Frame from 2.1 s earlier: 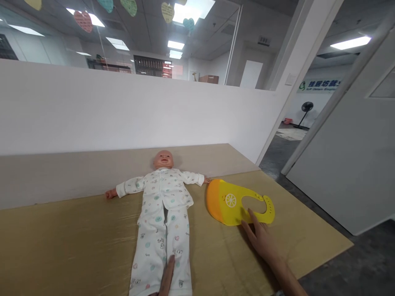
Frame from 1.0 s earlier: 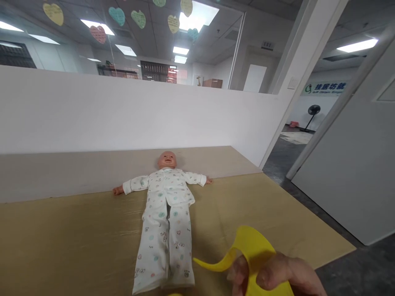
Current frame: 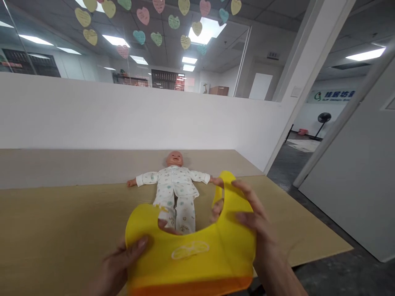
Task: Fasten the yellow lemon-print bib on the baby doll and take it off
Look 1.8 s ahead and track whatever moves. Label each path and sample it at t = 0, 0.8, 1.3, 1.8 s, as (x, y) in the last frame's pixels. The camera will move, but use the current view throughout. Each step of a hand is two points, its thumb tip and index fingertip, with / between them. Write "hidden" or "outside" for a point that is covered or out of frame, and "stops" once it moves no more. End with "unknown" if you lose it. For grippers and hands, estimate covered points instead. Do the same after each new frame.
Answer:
yellow lemon-print bib: (191, 254) (179, 175) (175, 184) (173, 183)
left hand: (150, 232)/(159, 216) (167, 152)/(168, 156) (168, 161)/(167, 164) (167, 163)/(168, 163)
right hand: (237, 216)/(236, 186) (192, 142)/(193, 137) (185, 156)/(185, 152) (184, 161)/(183, 156)

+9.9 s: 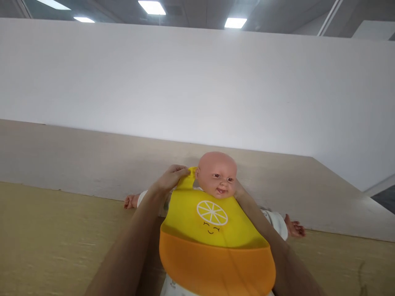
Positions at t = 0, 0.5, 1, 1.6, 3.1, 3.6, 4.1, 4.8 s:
yellow lemon-print bib: (212, 229) (211, 229) (207, 227) (205, 226) (203, 223) (203, 222) (202, 222) (204, 219)
baby doll in white pajamas: hidden (209, 261) (206, 257) (203, 252) (199, 243) stops
left hand: (193, 173)/(189, 179) (193, 173)/(188, 179) (194, 175)/(198, 172) (190, 173)/(196, 172) (191, 173)/(192, 181) (190, 175)/(191, 183) (193, 173)/(192, 183) (191, 177)/(194, 181)

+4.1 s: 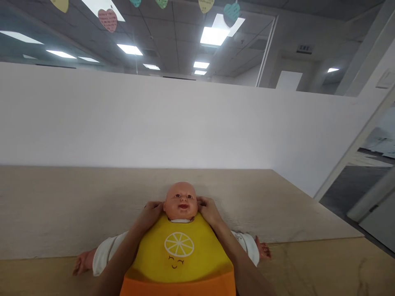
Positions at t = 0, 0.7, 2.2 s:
yellow lemon-print bib: (177, 260) (177, 258) (183, 283)
left hand: (165, 205)/(165, 215) (164, 209)/(167, 212) outside/(145, 251)

